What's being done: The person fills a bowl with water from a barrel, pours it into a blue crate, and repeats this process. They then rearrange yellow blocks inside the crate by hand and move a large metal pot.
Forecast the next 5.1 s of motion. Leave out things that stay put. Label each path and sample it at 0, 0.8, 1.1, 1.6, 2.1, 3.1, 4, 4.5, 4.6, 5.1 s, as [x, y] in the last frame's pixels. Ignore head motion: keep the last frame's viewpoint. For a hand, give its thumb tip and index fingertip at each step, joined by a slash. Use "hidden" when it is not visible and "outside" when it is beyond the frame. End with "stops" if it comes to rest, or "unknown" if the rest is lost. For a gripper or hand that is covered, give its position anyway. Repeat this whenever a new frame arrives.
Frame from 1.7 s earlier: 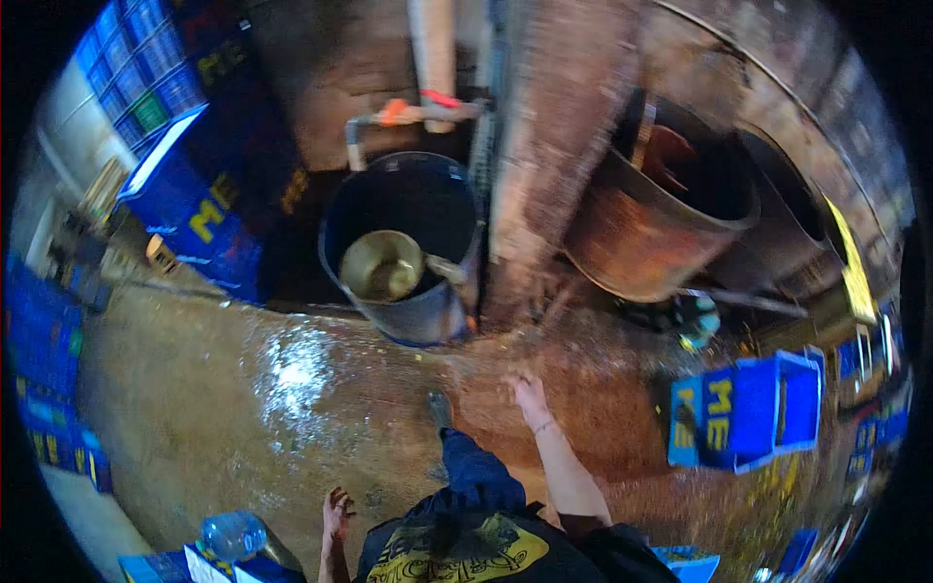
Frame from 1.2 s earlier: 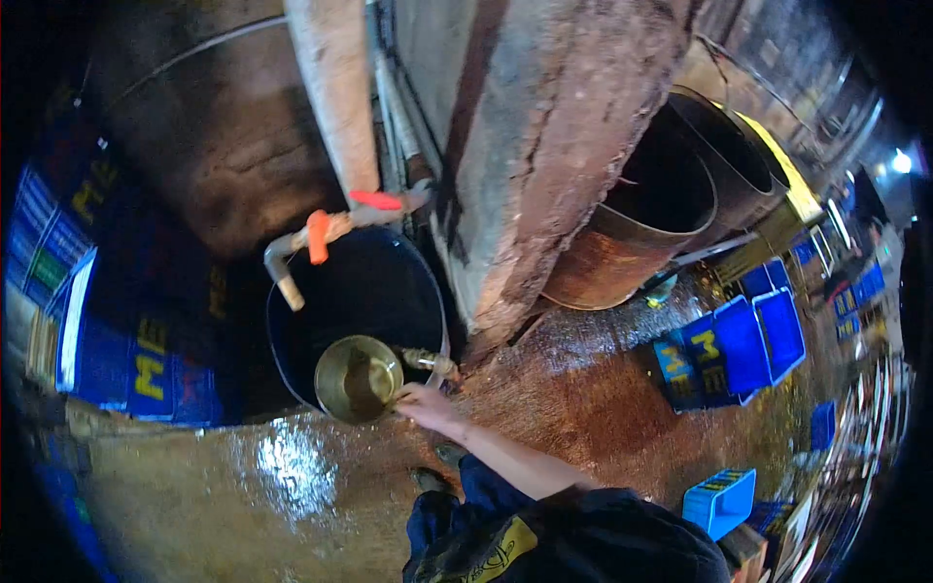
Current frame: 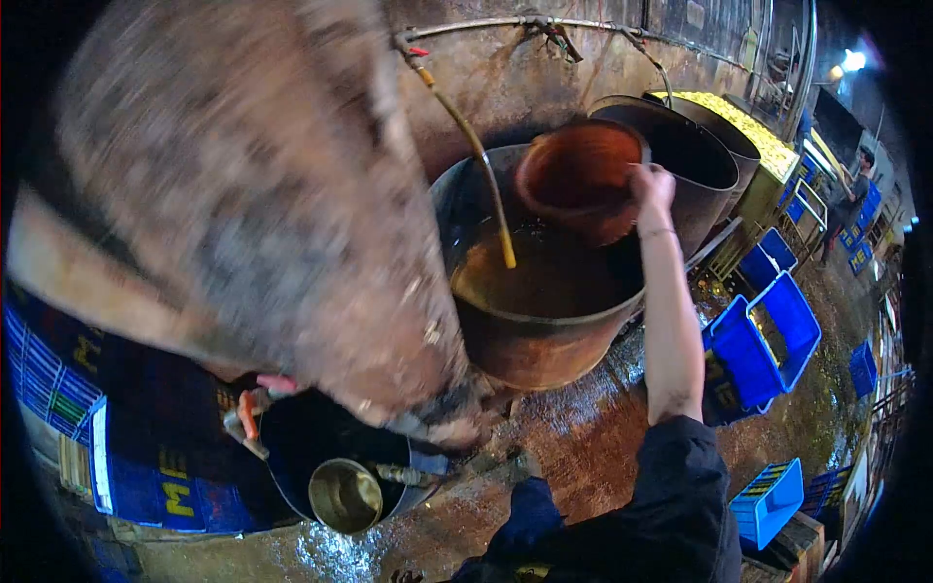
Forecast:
reddish-brown plastic bucket: [582, 178] [557, 504] [448, 506] [340, 500] [344, 483] [337, 475] outside outside outside [811, 552]
brass-colored bowl: [345, 496] [345, 496] [326, 486] [312, 423] [298, 424] stops
left hand: [405, 554]/[403, 551] [349, 524]/[352, 524] [329, 507]/[314, 504] [296, 440]/[306, 443] [321, 473]/[327, 469] [305, 473]/[303, 464] outside outside/[755, 577] [774, 572]/[776, 565] [827, 518]/[824, 516]
right hand: [633, 161]/[635, 166] [572, 538]/[570, 540] [453, 539]/[460, 540] [329, 514]/[333, 513] [335, 469]/[346, 465] [361, 475]/[365, 468] outside outside unknown

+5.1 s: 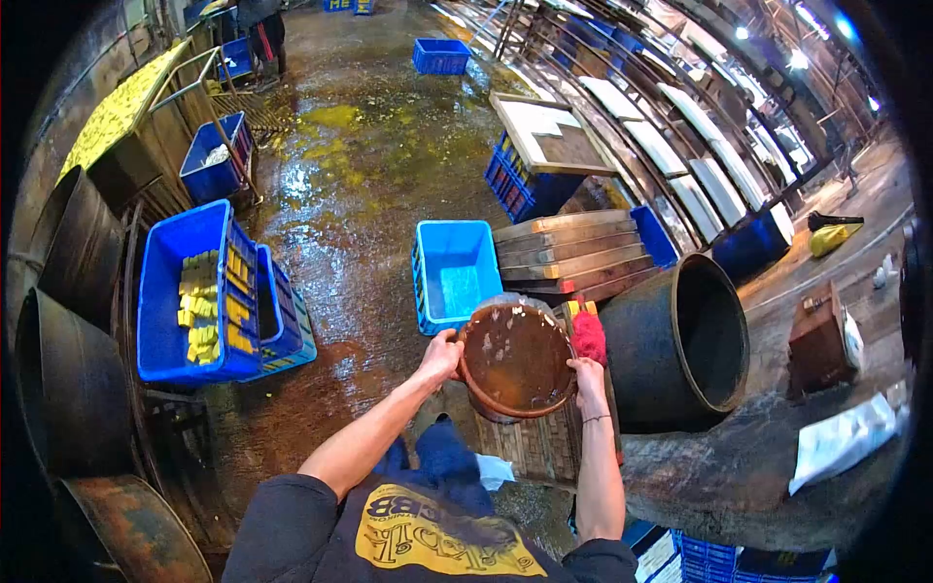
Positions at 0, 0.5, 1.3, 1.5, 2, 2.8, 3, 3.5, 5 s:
reddish-brown plastic bucket: [518, 359] [531, 325] [521, 319] [434, 377] outside outside outside outside outside
left hand: [464, 336]/[461, 329] [480, 313]/[484, 312] [488, 352]/[479, 345] [412, 416]/[405, 407] outside outside outside outside outside
right hand: [568, 359]/[570, 361] [578, 296]/[579, 290] [560, 269]/[559, 265] [476, 353]/[476, 342] outside outside outside outside outside

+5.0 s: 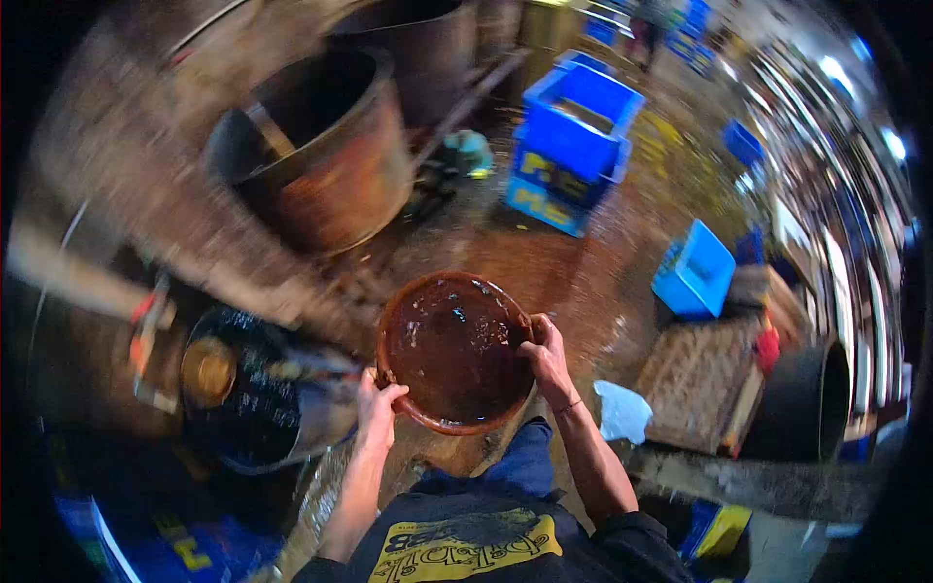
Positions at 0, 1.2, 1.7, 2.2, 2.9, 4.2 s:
reddish-brown plastic bucket: [456, 353] [766, 259] [801, 256] [820, 235] [589, 295] [274, 409]
left hand: [403, 384]/[389, 371] [744, 237]/[741, 240] [774, 255]/[776, 262] [796, 254]/[794, 257] [563, 347]/[543, 350] [272, 442]/[277, 438]
right hand: [524, 345]/[522, 326] [786, 274]/[789, 275] [819, 239]/[821, 244] [829, 200]/[831, 203] [634, 273]/[631, 264] [250, 382]/[252, 375]

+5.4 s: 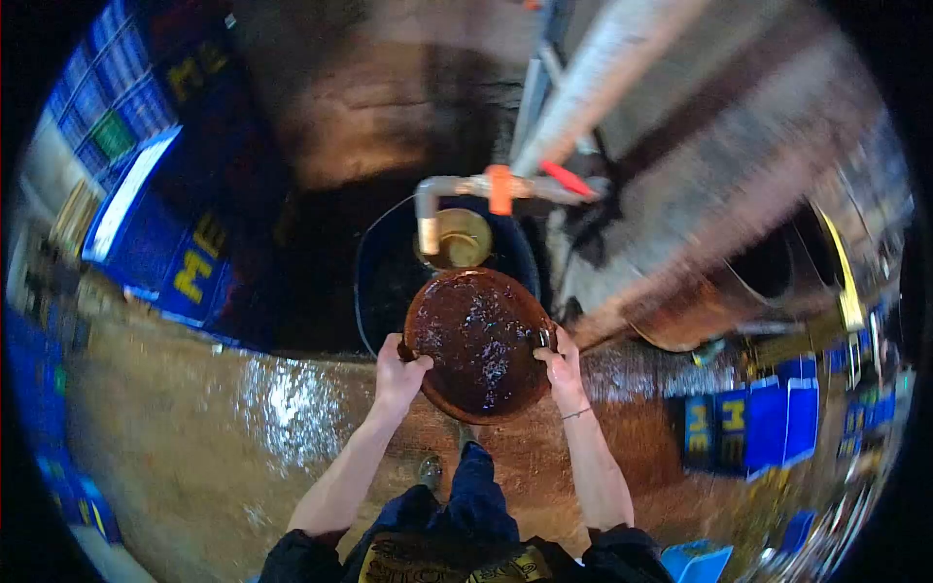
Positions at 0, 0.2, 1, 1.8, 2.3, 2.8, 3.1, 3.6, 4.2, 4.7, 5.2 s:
reddish-brown plastic bucket: [480, 345] [580, 424] outside outside hidden hidden outside [736, 544] [513, 424] [447, 330] [437, 323]
left hand: [428, 355]/[420, 338] [526, 418]/[519, 397] outside outside outside outside [748, 576]/[745, 572] [711, 548]/[702, 544] [450, 447]/[425, 429] [402, 334]/[400, 338] [403, 333]/[403, 343]
right hand: [539, 351]/[540, 317] [641, 439]/[669, 395] outside outside unknown

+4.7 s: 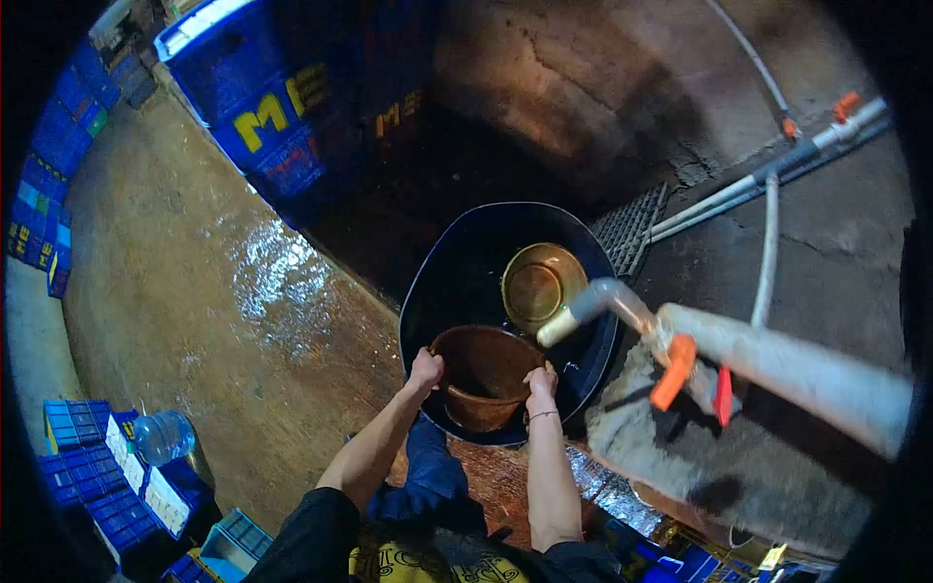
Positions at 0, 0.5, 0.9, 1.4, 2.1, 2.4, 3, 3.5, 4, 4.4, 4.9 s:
reddish-brown plastic bucket: [485, 375] [478, 346] [474, 350] [477, 361] outside outside outside outside hidden hidden outside
left hand: [442, 350]/[435, 346] [439, 329]/[432, 338] [424, 341]/[424, 337] [436, 358]/[423, 341] outside outside outside outside outside outside outside
right hand: [530, 371]/[543, 353] [523, 329]/[531, 328] [513, 342]/[521, 330] [520, 383]/[534, 363] outside outside outside outside unknown

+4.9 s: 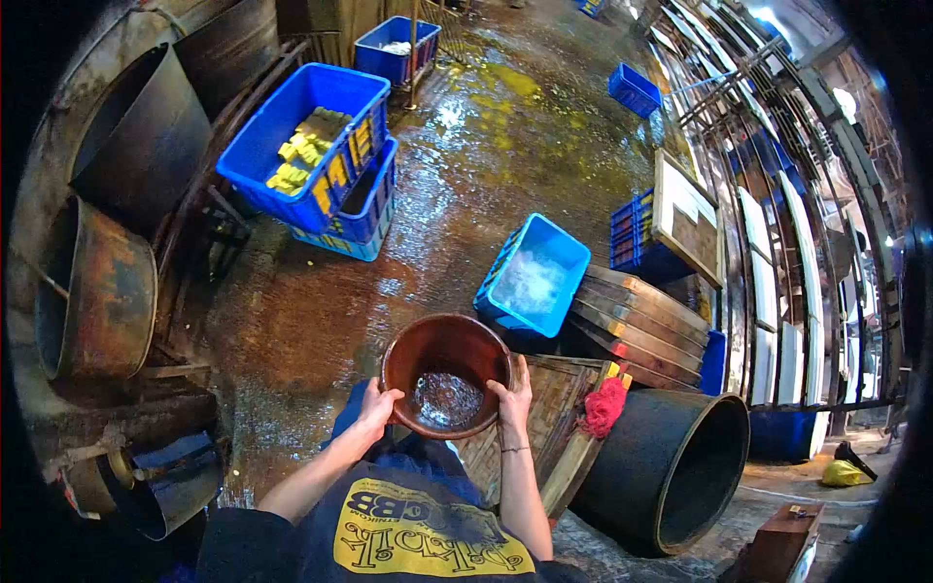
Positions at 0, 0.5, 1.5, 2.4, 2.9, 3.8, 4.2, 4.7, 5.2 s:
reddish-brown plastic bucket: [446, 376] [260, 437] [128, 509] [141, 509] [121, 540] [452, 502] [551, 351] [660, 323] [658, 354]
left hand: [403, 391]/[396, 383] [258, 481]/[246, 469] outside outside [124, 558]/[124, 547] [402, 492]/[410, 464] [531, 330]/[524, 289] [614, 322]/[620, 321] [601, 377]/[607, 347]
right hand: [490, 379]/[519, 352] [288, 445]/[286, 428] [134, 505]/[121, 500] [144, 505]/[144, 503] [142, 555]/[139, 551] [463, 541]/[481, 534] [569, 393]/[580, 386] [686, 288]/[708, 285] [688, 355]/[722, 339]

